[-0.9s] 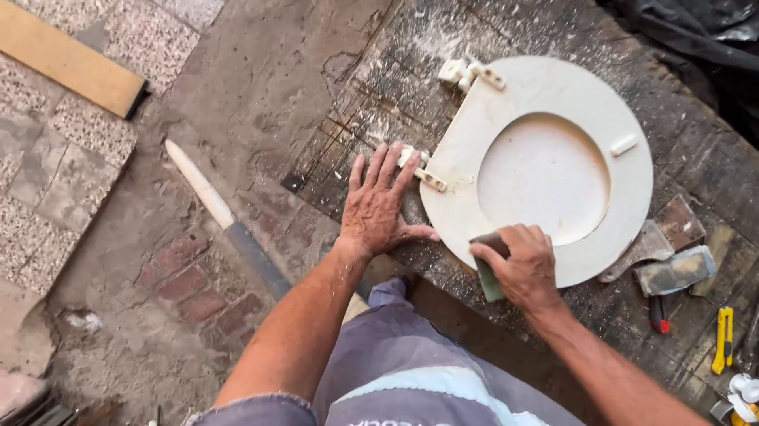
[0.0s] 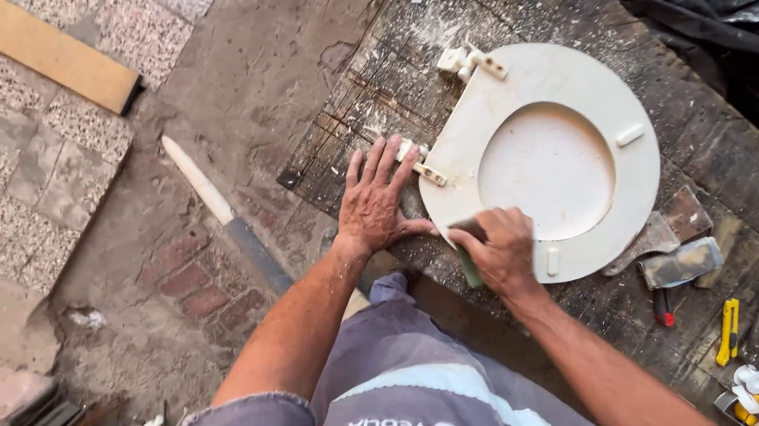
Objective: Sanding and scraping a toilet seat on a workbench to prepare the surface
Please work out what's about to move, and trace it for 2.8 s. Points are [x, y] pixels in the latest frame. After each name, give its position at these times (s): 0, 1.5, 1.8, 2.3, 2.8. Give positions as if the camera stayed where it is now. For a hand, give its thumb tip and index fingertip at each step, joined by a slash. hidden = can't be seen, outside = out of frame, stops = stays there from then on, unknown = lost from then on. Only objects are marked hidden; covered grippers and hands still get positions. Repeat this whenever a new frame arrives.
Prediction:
sanding block with green sandpaper: [470, 246] [449, 239] [446, 232] [493, 257] [493, 260]
right hand: [447, 235]/[469, 233] [433, 222]/[457, 220] [426, 217]/[459, 216] [482, 244]/[503, 239] [478, 250]/[503, 241]

